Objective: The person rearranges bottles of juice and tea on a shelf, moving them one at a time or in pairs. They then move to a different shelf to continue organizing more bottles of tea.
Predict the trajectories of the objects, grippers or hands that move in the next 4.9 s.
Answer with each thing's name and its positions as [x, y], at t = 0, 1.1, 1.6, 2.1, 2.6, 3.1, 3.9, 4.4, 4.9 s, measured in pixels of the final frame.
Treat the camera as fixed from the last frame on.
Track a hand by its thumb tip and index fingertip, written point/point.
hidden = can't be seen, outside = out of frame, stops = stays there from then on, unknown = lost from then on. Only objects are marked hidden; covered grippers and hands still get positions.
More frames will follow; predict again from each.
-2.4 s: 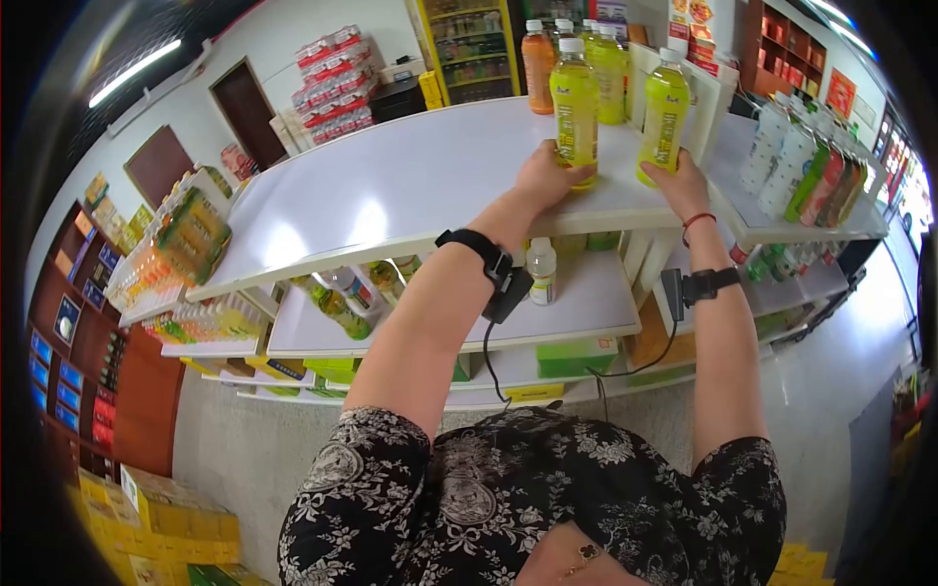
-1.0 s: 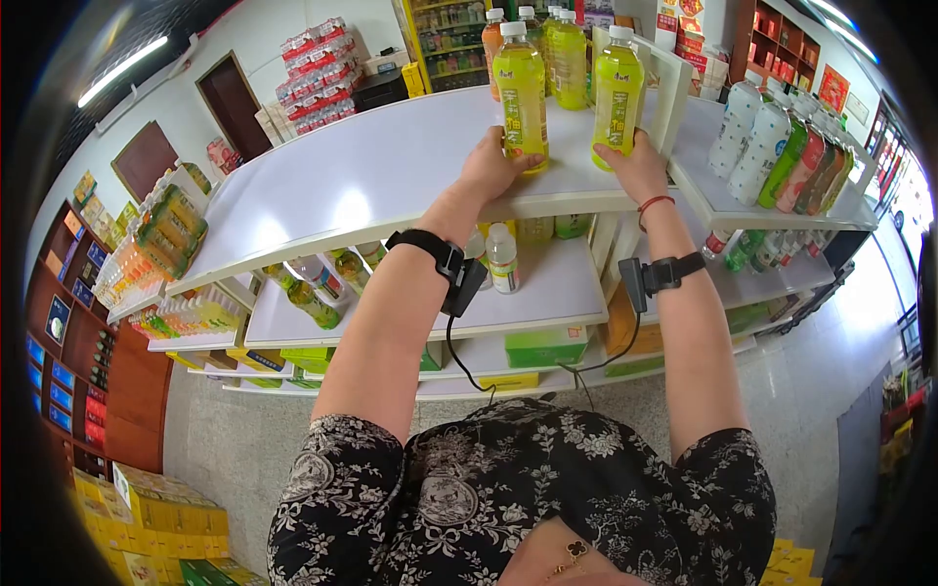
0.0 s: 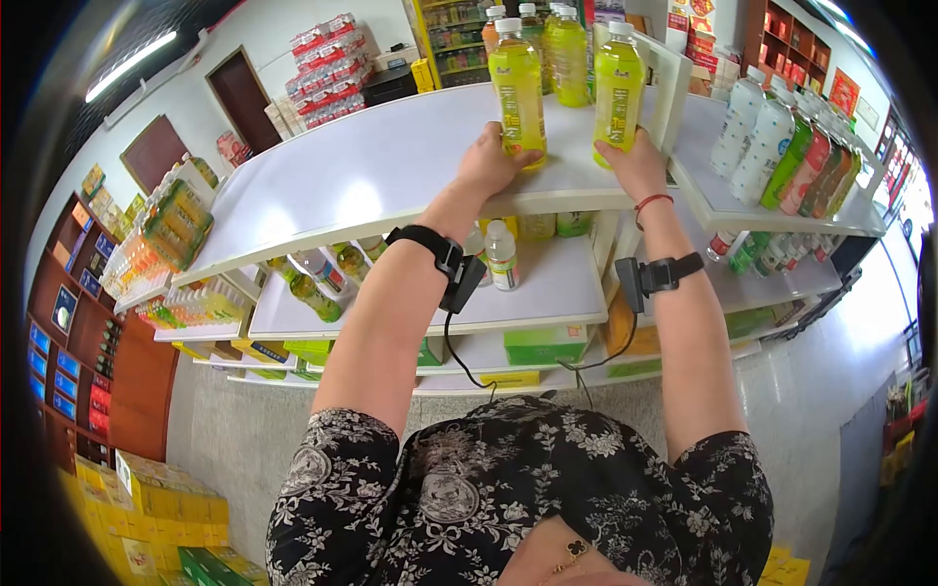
yellow-green tea bottle: [517, 95] [497, 98] [499, 94] [496, 101] stops
green-label jasmine tea bottle: [171, 234] [171, 234] [171, 234] [171, 234] [165, 234] [174, 228] [351, 134] [384, 117] [388, 121]
left hand: [540, 155]/[501, 135] [520, 154]/[483, 141] [520, 155]/[483, 144] [337, 182]/[318, 162] [178, 247]/[163, 256] [188, 235]/[180, 242] [354, 168]/[337, 168] [400, 158]/[368, 152] [393, 172]/[386, 157]
right hand: [599, 144]/[621, 132] [598, 143]/[621, 135] [605, 144]/[624, 132] [659, 135]/[675, 123] [343, 185]/[338, 168] [298, 218]/[300, 202] [356, 202]/[366, 159] [389, 188]/[405, 150] [400, 178]/[410, 142]

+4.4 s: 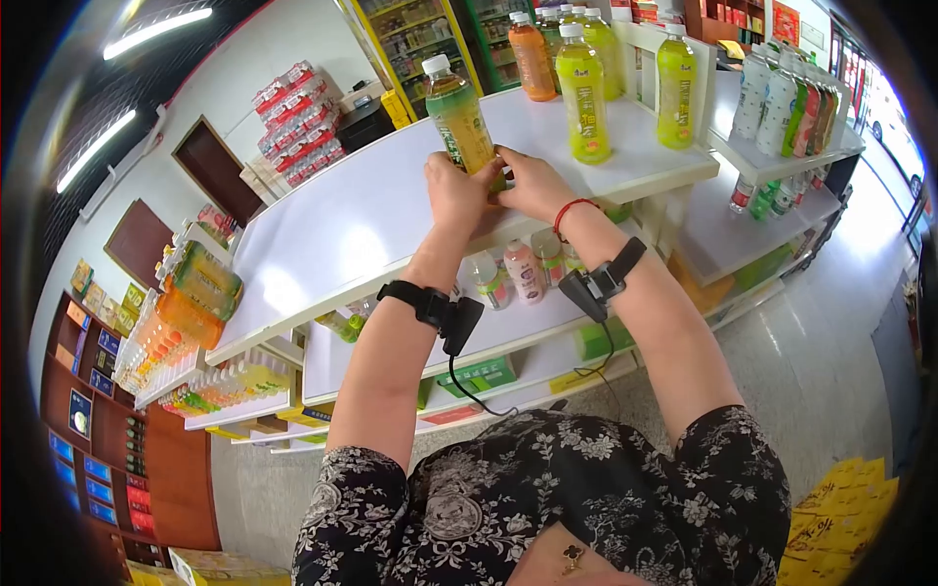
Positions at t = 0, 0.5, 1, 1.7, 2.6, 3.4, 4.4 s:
green-label jasmine tea bottle: [462, 125] [461, 131] [456, 132] [454, 132] [451, 137] [442, 140] [444, 129]
left hand: [497, 163]/[451, 163] [490, 180]/[466, 168] [482, 181]/[464, 165] [479, 180]/[461, 167] [474, 181]/[456, 175] [467, 182]/[452, 179] [475, 184]/[451, 181]
right hand: [492, 196]/[497, 156] [494, 186]/[493, 149] [485, 189]/[488, 154] [488, 188]/[491, 152] [571, 158]/[592, 134] [572, 157]/[589, 132] [573, 153]/[587, 122]

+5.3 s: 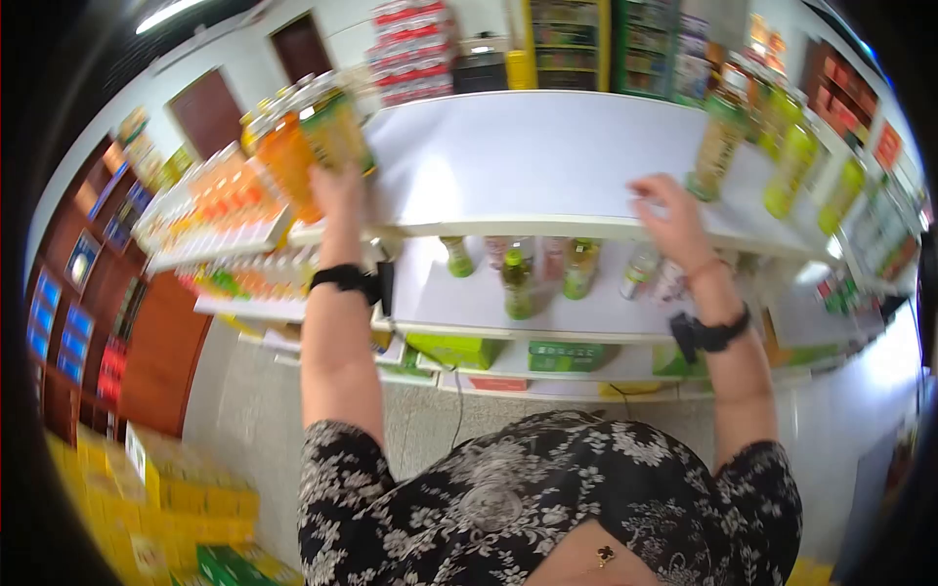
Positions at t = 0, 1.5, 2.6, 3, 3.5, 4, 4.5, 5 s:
green-label jasmine tea bottle: [334, 132] [478, 123] [609, 121] stops
left hand: [353, 159]/[325, 165] [499, 153]/[475, 142] [615, 167]/[593, 140] [620, 170]/[601, 144] [616, 170]/[598, 144] [504, 119]/[469, 100] [365, 131]/[329, 140] [359, 135]/[344, 143]
right hand: [639, 205]/[637, 189] [586, 196]/[586, 183] [619, 184]/[628, 147] stops

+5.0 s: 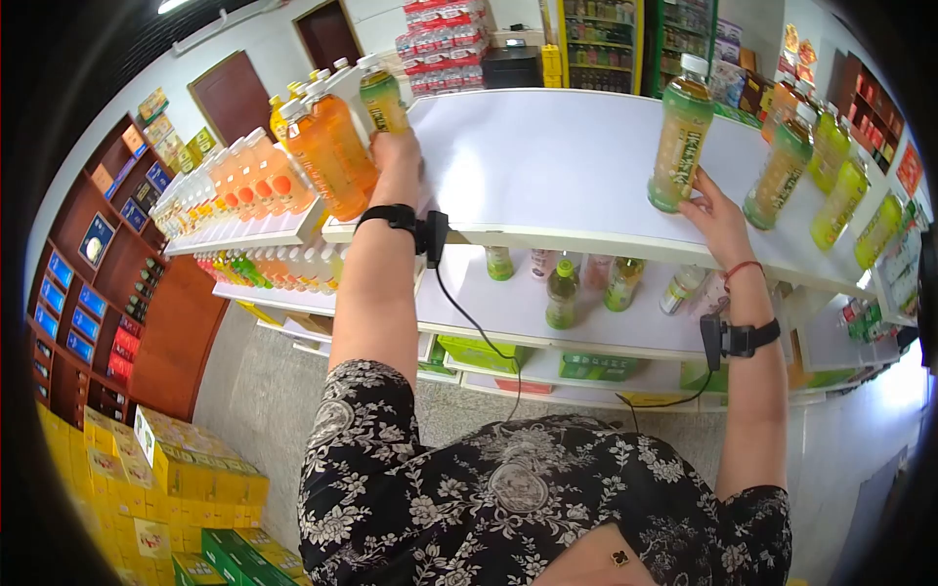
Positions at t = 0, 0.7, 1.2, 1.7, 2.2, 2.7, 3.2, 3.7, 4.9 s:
green-label jasmine tea bottle: [385, 110] [472, 112] [525, 120] [538, 121] stops
left hand: [404, 125]/[385, 133] [498, 136]/[460, 134] [554, 164]/[518, 147] [557, 176]/[532, 155] [563, 181]/[536, 156] [559, 177]/[535, 157] [557, 176]/[543, 158] [554, 180]/[537, 161] [505, 190]/[486, 150]
right hand: [685, 206]/[696, 165] [685, 205]/[694, 164] [684, 205]/[695, 164] [684, 207]/[695, 165] [685, 208]/[695, 166] [683, 206]/[692, 163] [681, 212]/[692, 178] [675, 208]/[682, 177] [705, 189]/[713, 166]

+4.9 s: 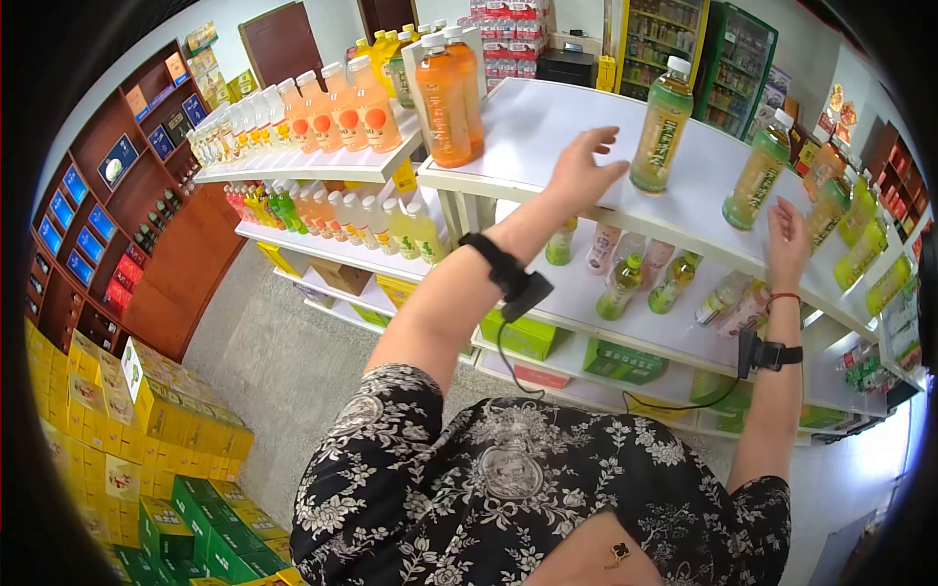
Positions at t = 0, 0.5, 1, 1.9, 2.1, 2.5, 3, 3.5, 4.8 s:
orange drink bottle: [446, 105] [446, 105] [457, 98] [589, 118] [589, 117] [590, 115] [580, 106] [581, 105] [560, 102]
left hand: [624, 174]/[610, 135] [402, 104]/[394, 92] [437, 121]/[438, 112] [480, 131]/[451, 122] [478, 135]/[451, 125] [478, 143]/[451, 127] stops
right hand: [770, 213]/[778, 197] [479, 164]/[497, 130] [446, 149]/[478, 127] [563, 153]/[602, 141] [561, 161]/[600, 142] [560, 158]/[598, 145] [550, 147]/[589, 136] [552, 152]/[586, 139] [538, 155]/[574, 142]

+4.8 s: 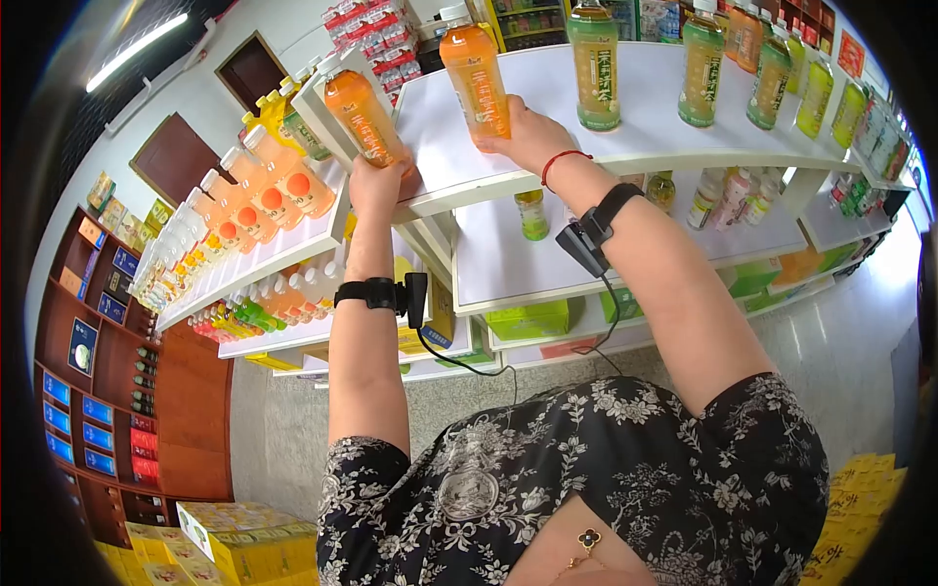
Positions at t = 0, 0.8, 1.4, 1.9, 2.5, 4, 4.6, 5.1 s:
orange drink bottle: [476, 81] [468, 83] [486, 133] [486, 133] [486, 133] hidden hidden hidden
orange drink bottle: [362, 117] [366, 122] [398, 168] [398, 168] [398, 168] hidden hidden hidden
green-capped green tea bottle: [532, 214] [532, 214] [532, 214] [532, 214] [532, 214] [455, 244] stops
left hand: [407, 161]/[376, 159] [412, 165]/[379, 146] [456, 211]/[429, 185] [536, 287]/[499, 263] [544, 237]/[505, 215] [458, 237]/[439, 226] [464, 243]/[440, 224] [456, 239]/[442, 224]
right hand: [483, 143]/[510, 113] [502, 147]/[520, 113] [694, 182]/[682, 155] [699, 182]/[690, 156] [692, 174]/[681, 150] [599, 230]/[613, 206] stops

